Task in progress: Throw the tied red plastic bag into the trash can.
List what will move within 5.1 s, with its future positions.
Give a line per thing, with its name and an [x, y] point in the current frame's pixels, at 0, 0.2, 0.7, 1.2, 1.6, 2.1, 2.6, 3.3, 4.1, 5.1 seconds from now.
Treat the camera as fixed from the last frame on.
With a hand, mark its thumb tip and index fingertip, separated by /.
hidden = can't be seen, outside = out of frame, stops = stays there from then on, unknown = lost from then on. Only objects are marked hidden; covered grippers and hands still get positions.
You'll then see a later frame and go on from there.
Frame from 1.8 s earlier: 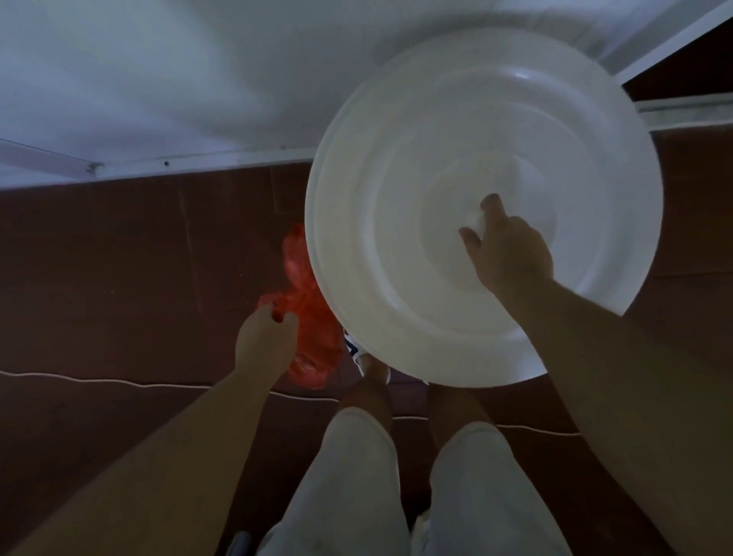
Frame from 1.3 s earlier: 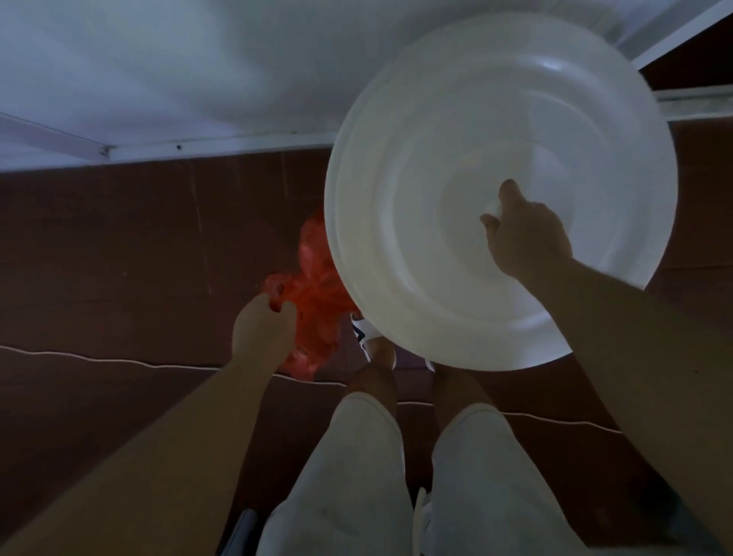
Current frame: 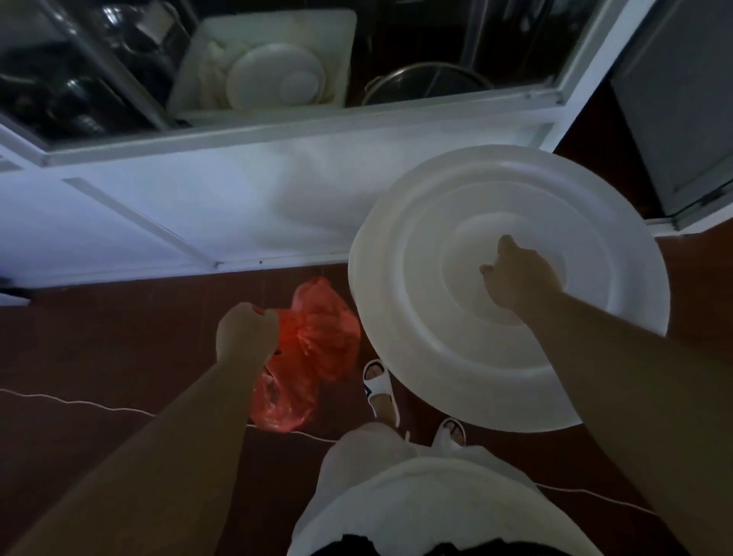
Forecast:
tied red plastic bag: [305, 350] [317, 358] [408, 288] [440, 239] [454, 249] [475, 260] [475, 260] hidden hidden hidden
round white trash can lid: [510, 281] [558, 290] [691, 299] [714, 299] [697, 293] [703, 272] [594, 256] [461, 261] [441, 258] [456, 255]
left hand: [268, 313]/[267, 324] [277, 290]/[274, 304] [361, 198]/[359, 221] [423, 188]/[419, 188] [448, 224]/[441, 226] [445, 241]/[438, 228] [406, 268]/[397, 252] [356, 265]/[352, 262] [378, 277]/[376, 272] [530, 224]/[510, 221]
right hand: [488, 263]/[505, 249] [531, 266]/[552, 250] [659, 263]/[690, 250] [697, 255]/outside [685, 255]/[715, 256] [682, 235]/[705, 234] [570, 232]/[586, 228] [457, 255]/[464, 249] [431, 260]/[438, 252] [588, 234]/[613, 217]

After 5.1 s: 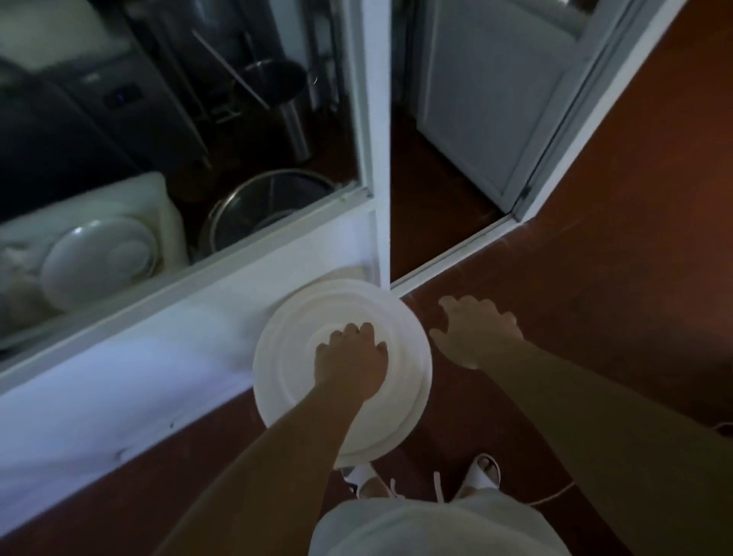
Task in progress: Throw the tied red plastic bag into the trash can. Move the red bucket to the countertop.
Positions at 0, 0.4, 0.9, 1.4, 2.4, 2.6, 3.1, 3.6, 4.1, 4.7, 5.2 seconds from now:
left hand: [380, 336]/[367, 333] [630, 283]/[596, 269] outside outside outside outside outside outside outside outside outside
right hand: [429, 327]/[443, 297] [706, 292]/[715, 260] outside outside outside outside outside outside outside outside outside

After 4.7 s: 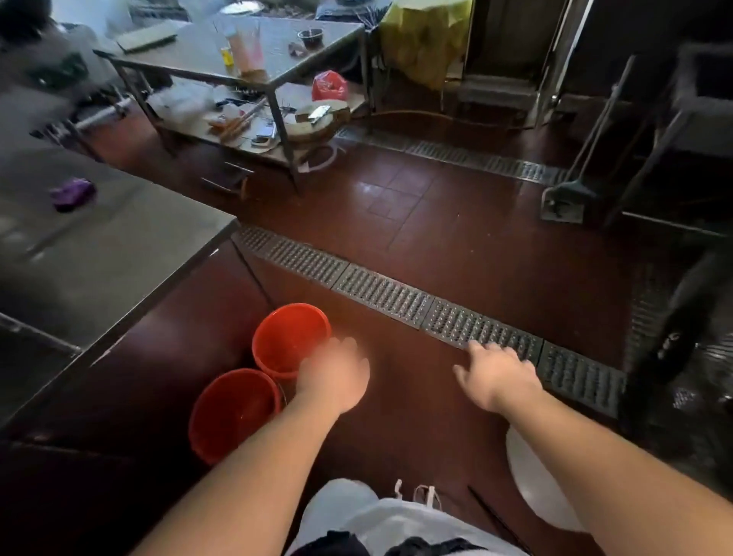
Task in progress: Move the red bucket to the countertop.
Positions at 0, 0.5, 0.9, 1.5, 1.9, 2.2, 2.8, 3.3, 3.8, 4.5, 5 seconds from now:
red plastic bucket with wire handle: [291, 340] [291, 340] [291, 340] [291, 340] [291, 340] [291, 340] [291, 340] [295, 345] [296, 340] [272, 298] [207, 244]
left hand: [366, 357]/[354, 347] [373, 242]/[364, 242] [357, 192]/[349, 197] [300, 231]/[290, 243] [273, 273]/[272, 288] [270, 297]/[268, 314] [296, 334]/[301, 344] [313, 365]/[320, 370] [316, 361]/[322, 360] [290, 324]/[299, 317] [184, 283]/[199, 284]
right hand: [454, 363]/[469, 349] [449, 238]/[458, 238] [409, 183]/[417, 183] [326, 190]/[324, 194] [275, 216]/[270, 219] [251, 239]/[245, 244] [254, 304]/[248, 307] [267, 319]/[266, 319] [265, 312]/[267, 315] [232, 266]/[236, 271] [177, 194]/[194, 195]

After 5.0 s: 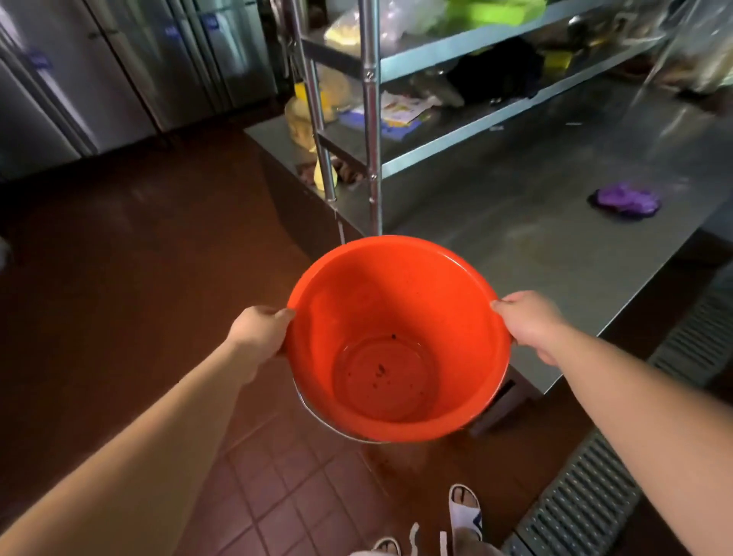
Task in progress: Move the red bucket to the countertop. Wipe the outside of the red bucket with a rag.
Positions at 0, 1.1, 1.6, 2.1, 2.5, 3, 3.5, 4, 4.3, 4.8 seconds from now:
red plastic bucket with wire handle: [397, 339] outside outside [670, 152] [619, 145] [611, 145] [614, 140] [613, 136] [617, 133] [623, 128]
purple rag with black edge: [625, 201] [625, 201] [625, 201] [625, 201] [625, 201] [625, 201] [625, 201] [627, 199] [621, 204] [632, 187]
left hand: [292, 309]/[293, 325] outside [715, 145]/[700, 161] [579, 131]/[576, 149] [542, 152]/[538, 166] [543, 164]/[536, 178] [631, 133]/[617, 131] [638, 121]/[622, 133] [630, 117]/[621, 128] [625, 96]/[615, 114]
right hand: [491, 303]/[496, 325] outside outside outside [641, 115]/[641, 125] [614, 109]/[616, 126] [626, 170]/[625, 174] [632, 206]/[609, 191] [630, 214]/[611, 202] [626, 177]/[611, 180]

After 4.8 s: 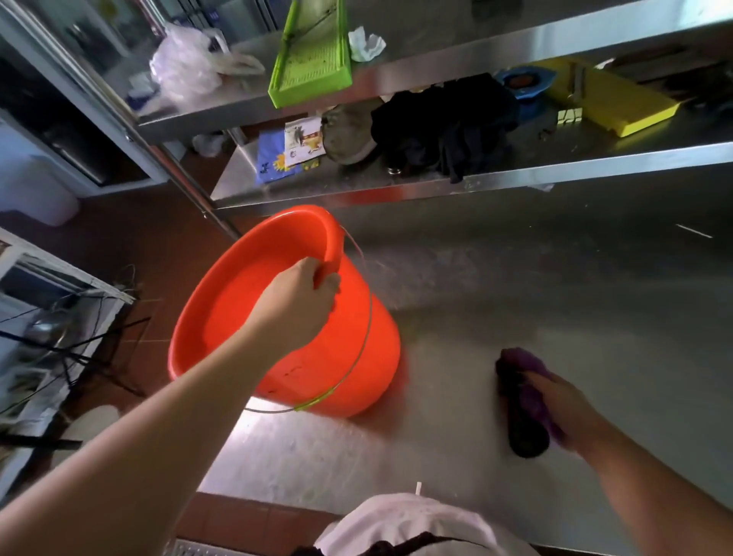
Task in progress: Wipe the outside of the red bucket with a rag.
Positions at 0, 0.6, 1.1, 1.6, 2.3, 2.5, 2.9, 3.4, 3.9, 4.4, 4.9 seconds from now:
red plastic bucket with wire handle: [292, 319] [244, 326] [229, 324] [235, 311] [248, 313] [251, 313] [243, 311] [238, 316] [259, 338] [279, 336] [289, 326]
purple rag with black edge: [527, 399] [303, 232] [271, 286] [220, 354] [313, 341] [371, 329] [293, 281] [335, 325] [381, 332] [256, 284] [397, 344]
left hand: [335, 274]/[333, 290] [280, 272]/[283, 284] [260, 250]/[251, 273] [266, 232]/[275, 244] [265, 258]/[275, 259] [261, 265]/[268, 264] [262, 270]/[266, 271] [246, 267]/[255, 267] [256, 254]/[260, 268] [282, 230]/[285, 239] [288, 221]/[289, 232]
right hand: [517, 378]/[505, 366] [315, 197]/[324, 212] [292, 268]/[296, 258] [250, 333]/[253, 328] [335, 323]/[340, 314] [394, 315]/[394, 307] [314, 251]/[301, 250] [352, 312]/[353, 307] [401, 306]/[407, 305] [263, 277]/[272, 244] [415, 332]/[412, 328]

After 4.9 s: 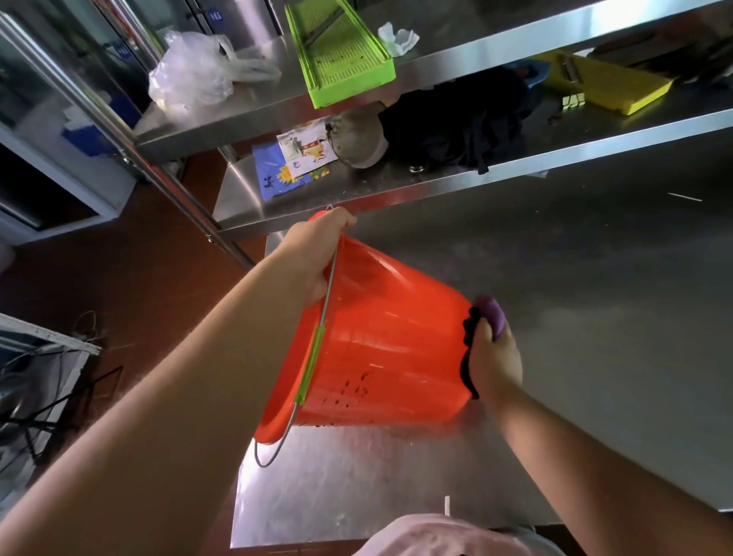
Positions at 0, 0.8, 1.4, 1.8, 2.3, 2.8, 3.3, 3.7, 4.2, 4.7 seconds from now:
red plastic bucket with wire handle: [366, 338] [366, 338] [372, 341] [376, 325] [390, 332] [385, 336] [388, 324] [371, 318] [396, 309] [377, 308]
purple rag with black edge: [483, 338] [450, 333] [487, 349] [480, 344] [484, 276] [440, 255] [445, 256] [425, 322] [367, 393] [502, 343]
left hand: [354, 224]/[354, 237] [358, 220]/[356, 232] [358, 208]/[364, 231] [340, 276]/[346, 297] [316, 261]/[323, 297] [352, 268]/[348, 297] [382, 236]/[387, 254] [396, 213]/[409, 235] [406, 189]/[392, 225] [379, 240]/[389, 239]
right hand: [484, 325]/[474, 322] [428, 354]/[447, 313] [484, 334]/[482, 324] [483, 321]/[476, 309] [476, 251]/[468, 252] [413, 228]/[409, 237] [420, 224]/[415, 225] [407, 306]/[415, 293] [354, 383]/[368, 366] [488, 327]/[487, 316]

